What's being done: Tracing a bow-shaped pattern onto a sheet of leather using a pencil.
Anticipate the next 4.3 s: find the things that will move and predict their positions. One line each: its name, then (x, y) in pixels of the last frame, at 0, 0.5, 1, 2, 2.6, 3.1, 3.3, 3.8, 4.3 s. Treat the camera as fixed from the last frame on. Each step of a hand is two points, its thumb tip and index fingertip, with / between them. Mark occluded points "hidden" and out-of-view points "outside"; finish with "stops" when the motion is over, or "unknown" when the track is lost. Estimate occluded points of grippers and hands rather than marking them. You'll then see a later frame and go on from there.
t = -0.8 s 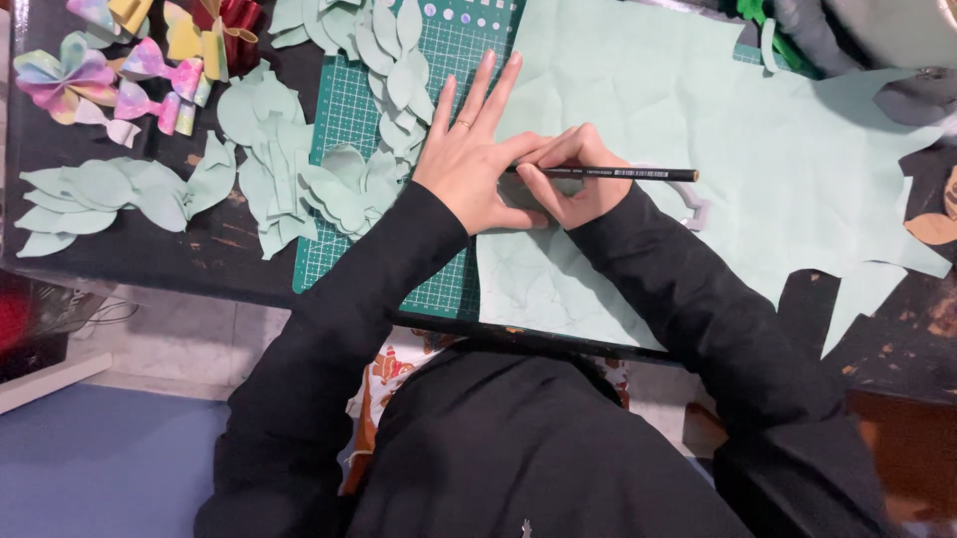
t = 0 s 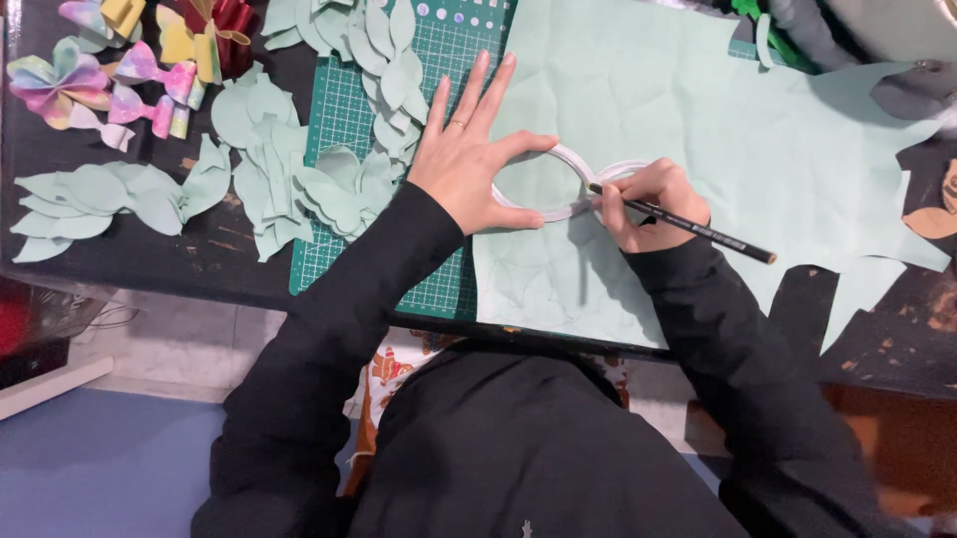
black pencil: (683, 224) (748, 189) (697, 225) (756, 194) (720, 202) (779, 237) (791, 246) (802, 224) (718, 224)
left hand: (537, 225)/(548, 147) (537, 223)/(548, 148) (543, 219)/(553, 148) (627, 244)/(658, 175) (626, 246)/(654, 173) (629, 246)/(656, 173) (629, 248)/(658, 173) (629, 247)/(657, 174) (622, 240)/(656, 172)
right hand: (604, 184)/(634, 189) (656, 168)/(689, 163) (646, 231)/(675, 171) (679, 198)/(703, 181) (643, 190)/(680, 185) (704, 197)/(737, 208) (713, 210)/(750, 218) (718, 206)/(755, 214) (644, 204)/(676, 201)

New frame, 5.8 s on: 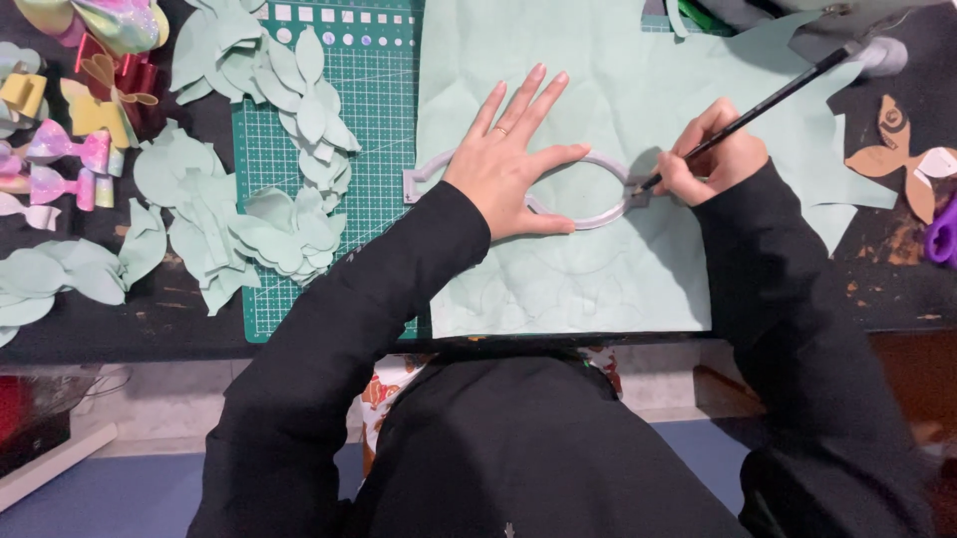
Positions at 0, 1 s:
black pencil: (748, 117) (682, 246)
left hand: (570, 229)/(585, 152) (400, 411)/(386, 389)
right hand: (666, 157)/(696, 144) (670, 297)/(693, 280)

